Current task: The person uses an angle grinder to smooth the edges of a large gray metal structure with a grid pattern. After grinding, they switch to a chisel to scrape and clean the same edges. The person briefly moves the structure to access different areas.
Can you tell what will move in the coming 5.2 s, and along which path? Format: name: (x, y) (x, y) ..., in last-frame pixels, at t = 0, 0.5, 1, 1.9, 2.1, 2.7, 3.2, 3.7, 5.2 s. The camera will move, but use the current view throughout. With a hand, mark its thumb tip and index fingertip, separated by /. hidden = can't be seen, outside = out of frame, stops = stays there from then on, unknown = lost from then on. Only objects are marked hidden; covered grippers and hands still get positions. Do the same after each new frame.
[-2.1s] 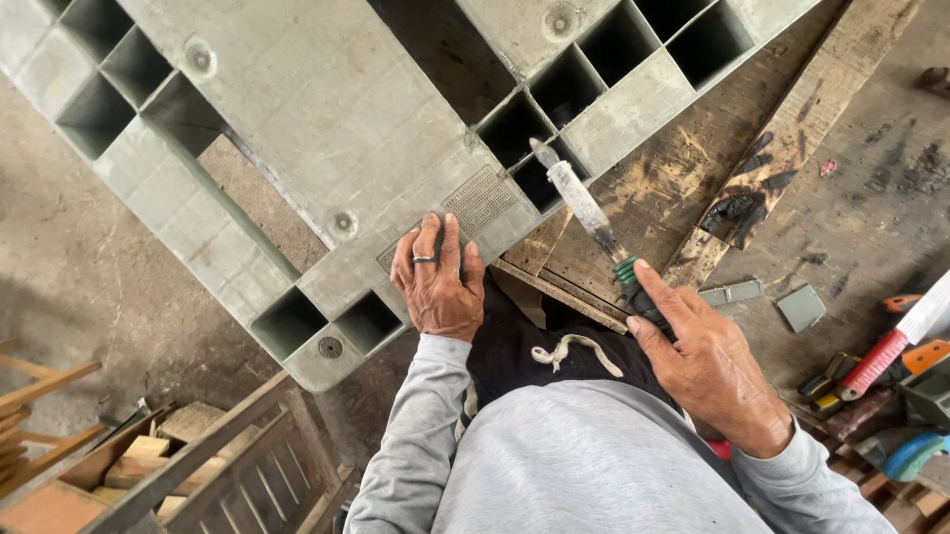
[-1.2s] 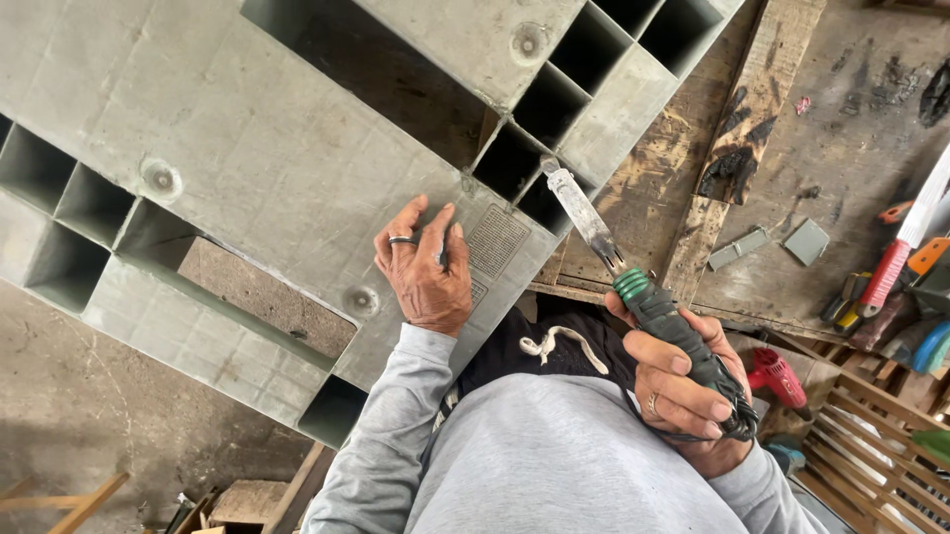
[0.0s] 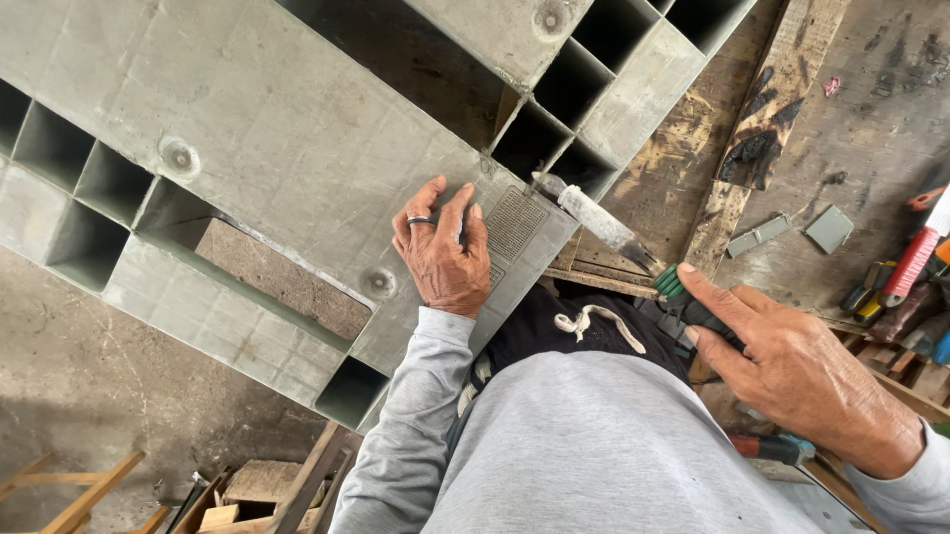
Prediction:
large gray plastic pallet: (289, 126) (289, 126) (289, 126) (289, 126) (289, 126) (289, 126) (289, 126) outside (191, 165)
soldering iron with green and black handle: (646, 263) (661, 258) (668, 225) (667, 196) (653, 197) (647, 240) (703, 241) (773, 163) (381, 272)
left hand: (478, 212)/(471, 190) (479, 211)/(471, 191) (476, 208)/(467, 188) (480, 208)/(475, 189) (480, 207)/(473, 189) (478, 213)/(474, 193) (465, 283)/(449, 265) (453, 337)/(397, 385) (181, 405)/(229, 371)
right hand: (685, 343)/(680, 268) (710, 329)/(693, 252) (783, 259)/(714, 233) (787, 251)/(719, 208) (751, 262)/(711, 197) (702, 306)/(691, 243) (721, 316)/(706, 260) (796, 253)/(771, 197) (411, 352)/(416, 302)

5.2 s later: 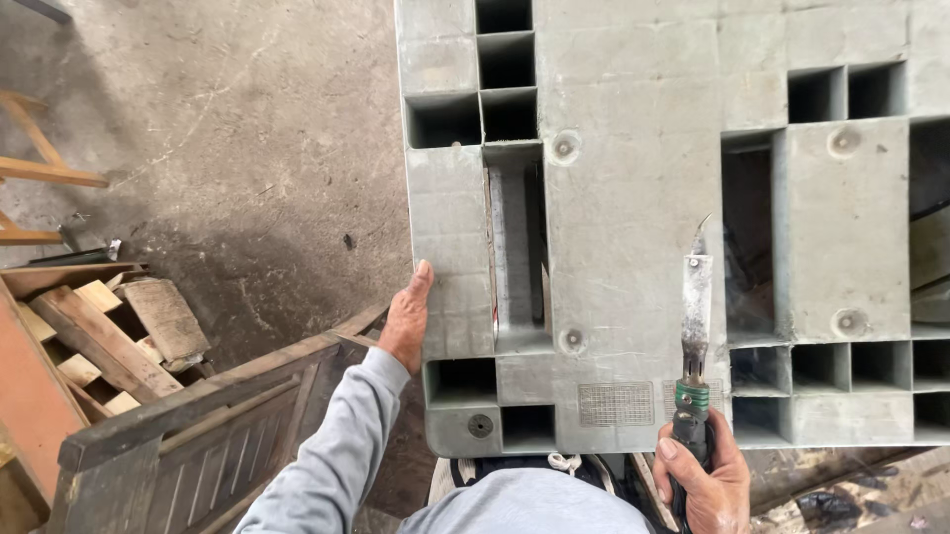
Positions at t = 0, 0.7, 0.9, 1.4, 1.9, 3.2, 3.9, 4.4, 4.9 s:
large gray plastic pallet: (683, 193) (635, 177) (650, 188) (719, 215) (784, 234) (921, 215) (773, 270) (746, 248) (805, 212)
soldering iron with green and black handle: (693, 371) (661, 377) (657, 383) (687, 421) (684, 430) (878, 501) outside (897, 516) outside
left hand: (420, 267)/(438, 271) (432, 260)/(438, 300) (467, 280)/(486, 311) (592, 327)/(578, 332) (572, 315)/(544, 283) (701, 289)/(637, 271) (596, 328)/(557, 282) (599, 313)/(554, 268) (706, 341)/(643, 295)
right hand: (665, 441)/(681, 408) (625, 445)/(648, 398) (621, 448)/(643, 405) (638, 478)/(667, 431) (640, 490)/(660, 445) (804, 499)/(849, 514) outside (835, 520)/(877, 531) outside

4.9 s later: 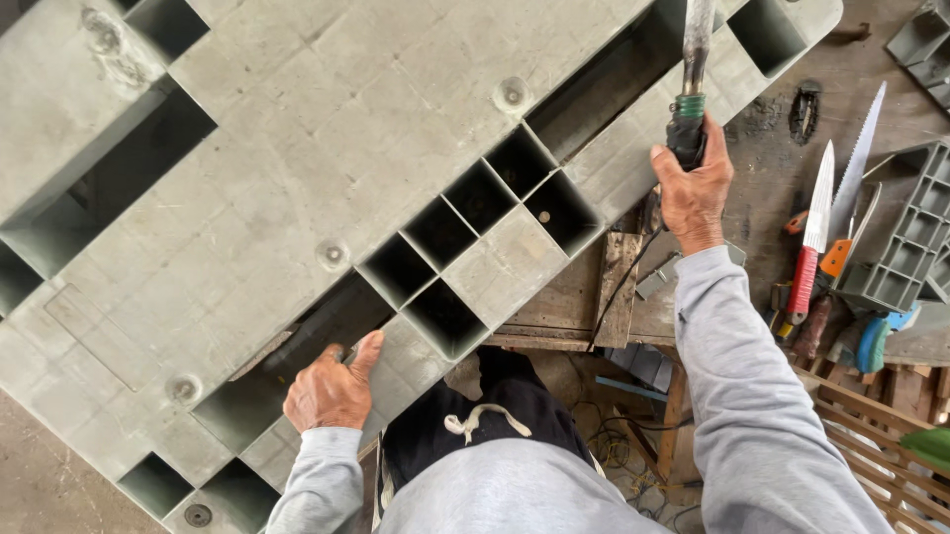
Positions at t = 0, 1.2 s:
large gray plastic pallet: (312, 163) (234, 267)
soldering iron with green and black handle: (693, 74) (515, 338)
left hand: (380, 341)/(335, 354) (395, 169)/(370, 158)
right hand: (658, 154)/(686, 115) (546, 385)/(497, 365)

